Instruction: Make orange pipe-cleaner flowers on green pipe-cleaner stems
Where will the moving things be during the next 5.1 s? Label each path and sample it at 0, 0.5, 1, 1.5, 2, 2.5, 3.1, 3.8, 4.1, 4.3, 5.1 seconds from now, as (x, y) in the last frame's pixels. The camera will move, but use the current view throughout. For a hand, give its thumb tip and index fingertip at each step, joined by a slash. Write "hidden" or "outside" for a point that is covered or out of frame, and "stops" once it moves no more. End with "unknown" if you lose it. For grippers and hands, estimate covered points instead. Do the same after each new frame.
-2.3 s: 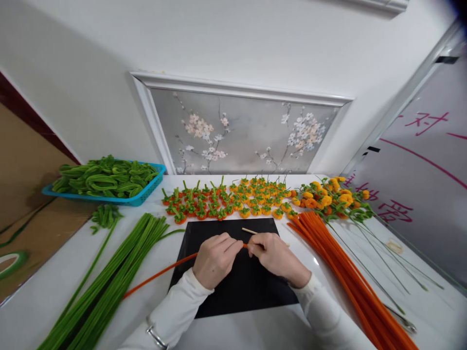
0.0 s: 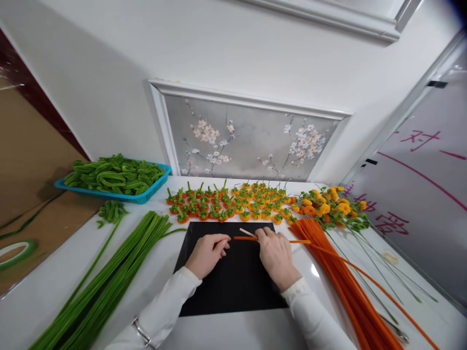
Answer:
orange pipe cleaner: (332, 254) (308, 250) (309, 244) (297, 242) (295, 241) (296, 237) (299, 236) (294, 243) (295, 243) (296, 243) (304, 260)
thin wooden stick: (254, 235) (228, 250) (237, 257) (240, 264) (244, 269) (246, 236) (248, 236) (245, 235) (244, 232) (245, 233) (243, 246)
left hand: (229, 240)/(235, 241) (230, 226)/(233, 232) (240, 258)/(233, 270) (237, 265)/(241, 271) (237, 256)/(246, 285) (242, 247)/(242, 257) (243, 246)/(238, 256) (244, 246)/(243, 243) (239, 240)/(240, 251) (238, 240)/(234, 256) (239, 249)/(241, 258)
right hand: (263, 236)/(258, 239) (238, 251)/(233, 237) (247, 248)/(231, 249) (251, 256)/(239, 266) (247, 253)/(240, 259) (245, 244)/(238, 249) (248, 240)/(238, 243) (246, 248)/(236, 245) (245, 250)/(237, 253) (244, 254)/(238, 253) (250, 248)/(241, 247)

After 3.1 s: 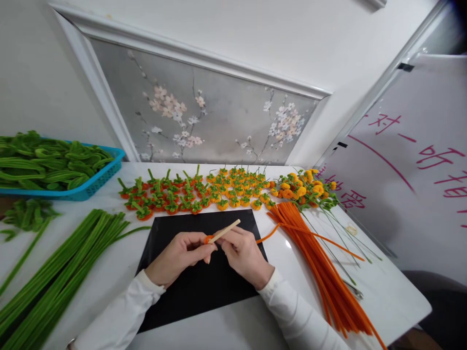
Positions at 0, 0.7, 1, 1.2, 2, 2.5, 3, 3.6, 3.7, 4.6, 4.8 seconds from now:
orange pipe cleaner: (277, 227) (272, 236) (273, 235) (274, 234) (282, 253) (282, 250) (292, 251) (286, 250) (281, 250) (290, 247) (287, 251)
thin wooden stick: (222, 232) (219, 232) (217, 229) (219, 230) (217, 244) (218, 244) (227, 257) (232, 247) (228, 241) (239, 259) (234, 247)
left hand: (216, 246)/(210, 257) (217, 246)/(216, 241) (212, 239)/(213, 251) (211, 239)/(206, 258) (211, 250)/(215, 258) (205, 251)/(212, 256) (215, 258)/(220, 265) (211, 250)/(220, 250) (207, 246)/(218, 246) (216, 256)/(226, 258) (211, 249)/(226, 240)
right hand: (222, 237)/(210, 243) (220, 247)/(209, 244) (219, 249)/(209, 253) (218, 253)/(211, 252) (224, 247)/(215, 246) (224, 254)/(217, 257) (227, 244)/(226, 249) (223, 263)/(229, 278) (225, 268)/(232, 284) (228, 247)/(234, 258) (224, 256)/(232, 269)

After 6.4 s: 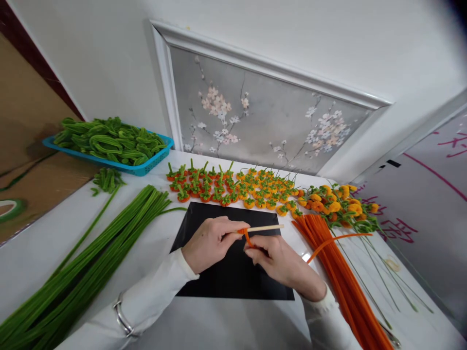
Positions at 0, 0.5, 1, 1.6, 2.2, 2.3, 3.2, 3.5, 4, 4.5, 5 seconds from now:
orange pipe cleaner: (309, 260) (308, 246) (318, 249) (303, 247) (261, 241) (259, 243) (246, 240) (251, 246) (251, 242) (242, 239) (248, 232)
thin wooden stick: (257, 228) (248, 232) (263, 250) (254, 230) (252, 229) (250, 231) (252, 243) (261, 256) (253, 224) (243, 218) (253, 242)
left hand: (238, 231)/(252, 226) (235, 231)/(244, 229) (242, 240)/(252, 243) (236, 232)/(249, 230) (241, 240)/(251, 229) (242, 241)/(251, 236) (240, 241)/(246, 243) (245, 249)/(252, 253) (238, 227)/(247, 223) (230, 222)/(238, 222) (236, 238)/(242, 243)
right hand: (250, 249)/(252, 262) (257, 239)/(249, 241) (261, 229)/(259, 237) (250, 247)/(256, 266) (258, 223)/(259, 243) (255, 225)/(257, 245) (255, 234)/(249, 233) (255, 238)/(261, 253) (254, 254)/(247, 258) (251, 245)/(245, 247) (257, 224)/(251, 225)

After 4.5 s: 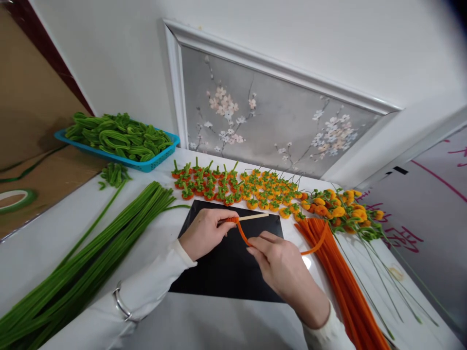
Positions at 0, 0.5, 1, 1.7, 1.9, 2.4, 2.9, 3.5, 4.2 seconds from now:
thin wooden stick: (247, 218) (256, 241) (257, 231) (255, 240) (258, 245) (251, 221) (250, 219) (253, 237) (258, 230)
left hand: (234, 221)/(241, 221) (239, 237)/(245, 242) (241, 234)/(251, 230) (238, 237)/(248, 240) (239, 241)/(248, 248) (237, 227)/(243, 230) (241, 225)/(248, 230) (243, 236)/(251, 236) (244, 232)/(252, 231)
right hand: (253, 245)/(247, 246) (261, 224)/(255, 224) (252, 241)/(259, 258) (260, 229)/(254, 233) (260, 226)/(258, 230) (250, 243)/(263, 259) (254, 246)/(257, 257) (257, 231)/(250, 231) (257, 237)/(256, 249)

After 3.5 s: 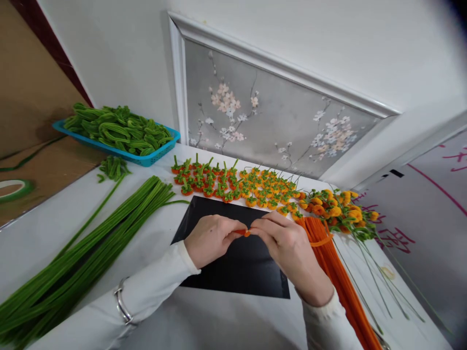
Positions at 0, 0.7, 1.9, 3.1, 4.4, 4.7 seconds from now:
orange pipe cleaner: (247, 233) (245, 226) (253, 233) (242, 220) (248, 229) (247, 230)
thin wooden stick: (251, 233) (256, 227) (261, 243) (249, 214) (255, 235) (257, 231)
left hand: (241, 233)/(249, 232) (243, 228)/(250, 227) (246, 239)/(256, 243) (243, 226)/(252, 229) (240, 230)/(246, 235) (244, 231)/(254, 224)
right hand: (256, 227)/(249, 227) (255, 234)/(254, 245) (263, 217)/(258, 220) (251, 210)/(251, 213) (257, 218)/(254, 225) (253, 229)/(256, 242)

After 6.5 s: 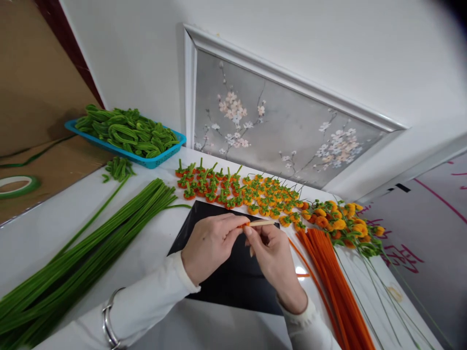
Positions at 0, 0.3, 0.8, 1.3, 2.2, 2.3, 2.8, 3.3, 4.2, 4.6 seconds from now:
orange pipe cleaner: (245, 225) (245, 224) (246, 232) (251, 237) (246, 236) (247, 236) (249, 232) (247, 232) (248, 239) (246, 233)
thin wooden stick: (254, 224) (253, 223) (250, 220) (257, 243) (255, 228) (251, 230) (245, 234) (245, 234) (258, 240) (255, 232)
left hand: (241, 226)/(252, 224) (242, 227)/(253, 225) (240, 223)/(247, 219) (245, 240)/(247, 245) (252, 237)/(244, 256) (250, 237)/(244, 257) (245, 235)/(248, 246) (241, 234)/(245, 241) (248, 241)/(251, 243) (245, 235)/(255, 228)
right hand: (247, 227)/(246, 240) (248, 227)/(246, 237) (254, 244)/(255, 257) (261, 228)/(255, 230) (252, 238)/(247, 232) (252, 235)/(247, 233) (251, 232)/(249, 235) (250, 232)/(246, 237) (258, 238)/(254, 245) (257, 242)/(252, 251)

